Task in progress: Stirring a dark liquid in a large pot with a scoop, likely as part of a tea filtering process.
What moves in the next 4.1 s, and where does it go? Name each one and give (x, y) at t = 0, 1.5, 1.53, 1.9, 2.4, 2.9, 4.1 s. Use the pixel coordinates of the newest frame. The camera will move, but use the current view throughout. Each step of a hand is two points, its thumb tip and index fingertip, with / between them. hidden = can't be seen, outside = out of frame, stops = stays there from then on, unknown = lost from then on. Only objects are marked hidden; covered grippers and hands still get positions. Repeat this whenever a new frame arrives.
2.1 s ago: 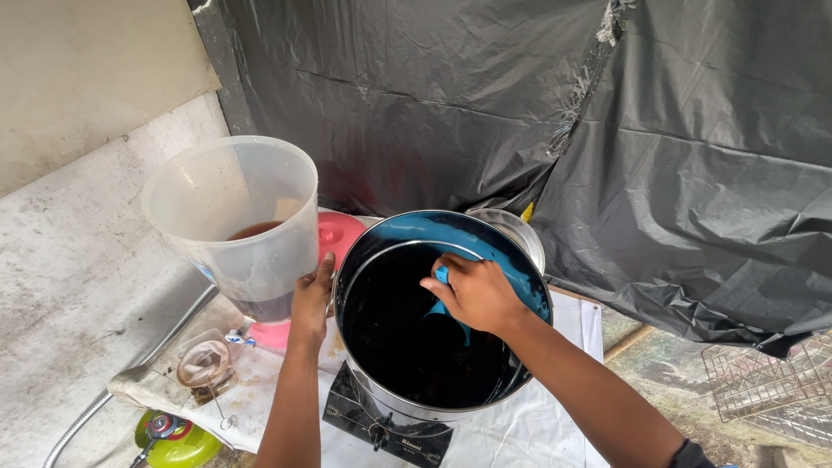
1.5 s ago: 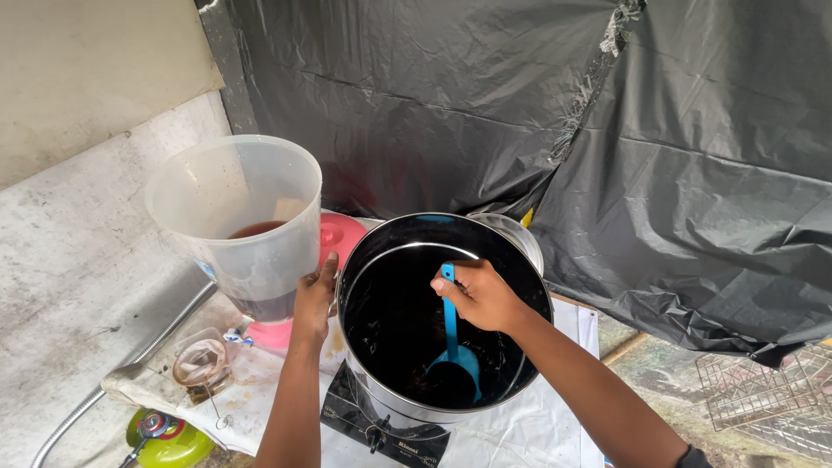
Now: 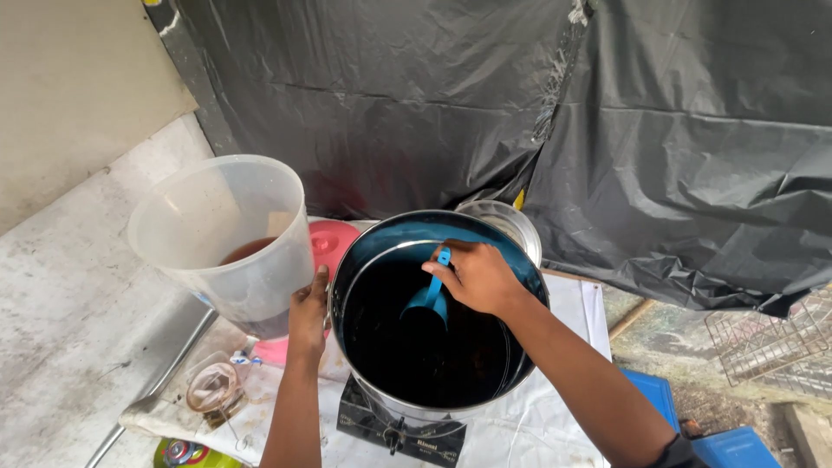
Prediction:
blue plastic scoop: (433, 291) (420, 306) (421, 301) (442, 300) (464, 340) (425, 343) (468, 328)
right hand: (427, 261)/(435, 265) (434, 264)/(436, 261) (432, 266)/(434, 262) (420, 288)/(433, 278) (428, 283)/(442, 300) (427, 291)/(425, 292) (426, 272)/(441, 275)

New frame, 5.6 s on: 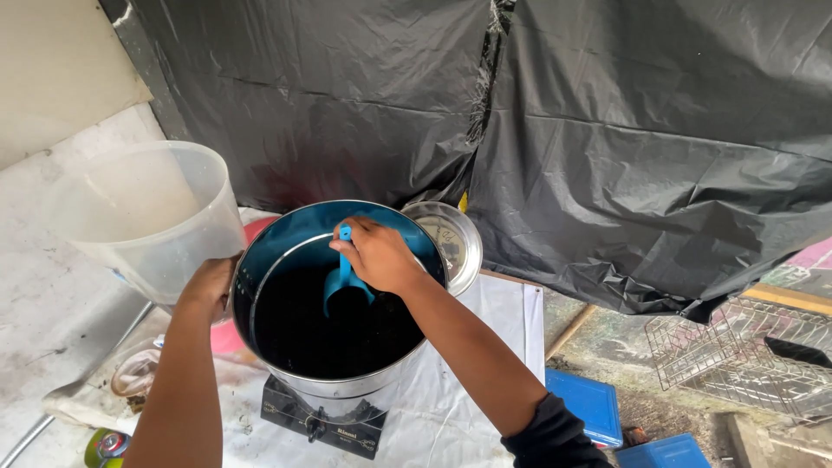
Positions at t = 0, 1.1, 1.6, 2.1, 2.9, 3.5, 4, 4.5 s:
blue plastic scoop: (346, 274) (355, 315) (342, 279) (380, 303) (335, 317) (350, 274) (379, 299) (378, 320)
right hand: (334, 236)/(336, 230) (333, 253)/(329, 250) (332, 245)/(335, 239) (332, 252)/(336, 250) (340, 242)/(332, 240) (340, 242)/(341, 237) (339, 247)/(341, 254) (345, 238)/(343, 256)

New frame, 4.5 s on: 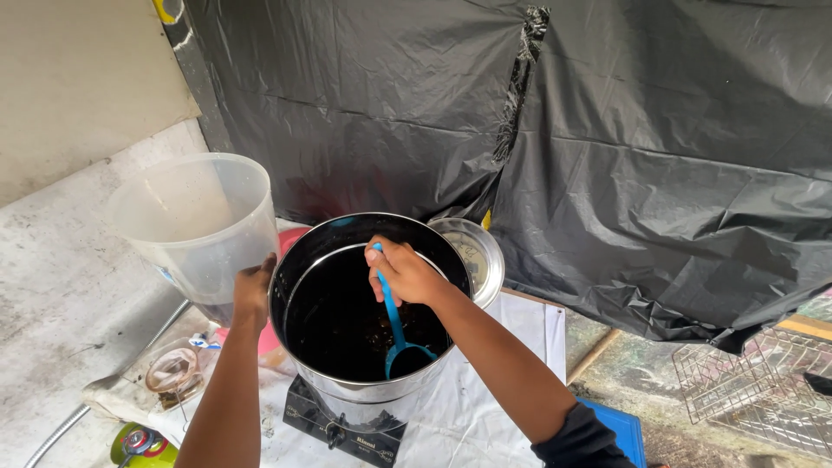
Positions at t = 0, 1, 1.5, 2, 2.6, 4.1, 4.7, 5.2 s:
blue plastic scoop: (398, 330) (345, 304) (367, 289) (398, 313) (381, 325) (396, 312) (381, 327) (348, 303)
right hand: (369, 249)/(367, 266) (353, 273)/(354, 270) (356, 268)/(360, 266) (358, 263)/(372, 268) (369, 247)/(370, 255) (361, 260)/(375, 262) (372, 246)/(371, 255) (365, 246)/(367, 250)

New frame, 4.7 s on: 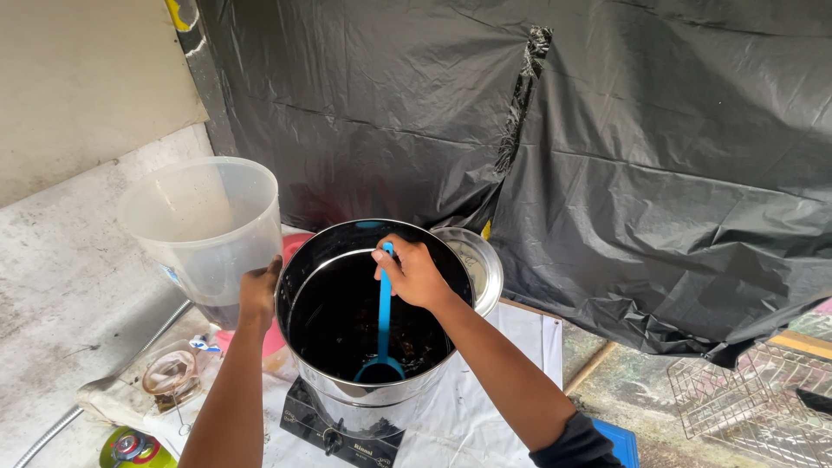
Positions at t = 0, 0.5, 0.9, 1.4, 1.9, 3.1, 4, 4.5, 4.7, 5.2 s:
blue plastic scoop: (383, 331) (352, 307) (377, 298) (398, 321) (379, 332) (395, 307) (374, 334) (346, 321) (348, 311) (370, 297)

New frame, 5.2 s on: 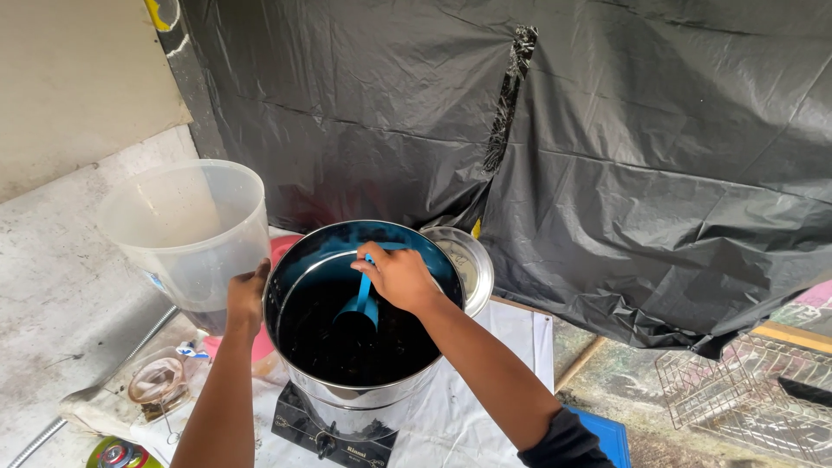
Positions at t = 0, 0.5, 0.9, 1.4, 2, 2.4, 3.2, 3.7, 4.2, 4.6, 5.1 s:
blue plastic scoop: (361, 300) (387, 313) (378, 331) (347, 328) (374, 287) (386, 312) (361, 329) (349, 296) (375, 306) (390, 329) (366, 336)
right hand: (356, 263)/(363, 258) (356, 265)/(355, 246) (359, 256)/(363, 258) (361, 251)/(370, 249) (363, 252)/(374, 236) (355, 261)/(360, 274) (365, 250)/(356, 270) (360, 254)/(352, 256) (359, 259)/(363, 262) (357, 265)/(363, 278) (356, 255)/(354, 273)

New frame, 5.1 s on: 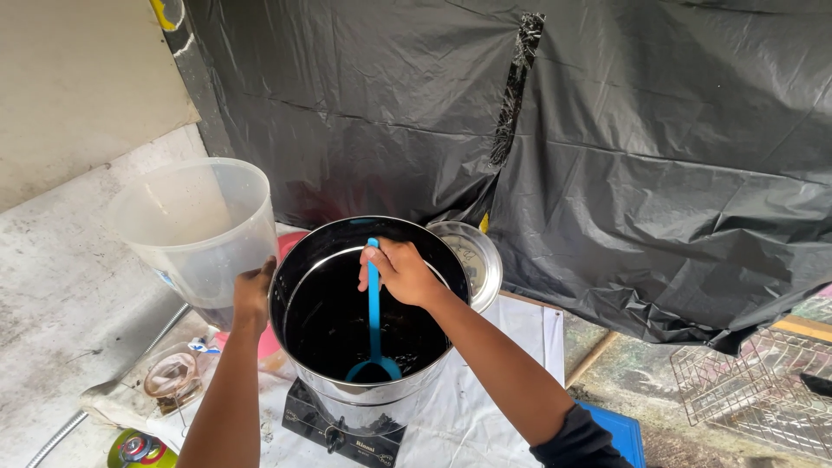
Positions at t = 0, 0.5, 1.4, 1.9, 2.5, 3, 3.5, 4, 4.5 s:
blue plastic scoop: (374, 328) (359, 311) (390, 313) (382, 331) (352, 325) (356, 298) (377, 304) (387, 326) (359, 332)
right hand: (363, 248)/(362, 266) (369, 240)/(361, 251) (355, 269)/(362, 278) (358, 264)/(359, 280) (358, 255)/(351, 266) (355, 258)/(352, 260) (353, 265)/(358, 267) (352, 262)/(360, 277) (360, 253)/(353, 270)

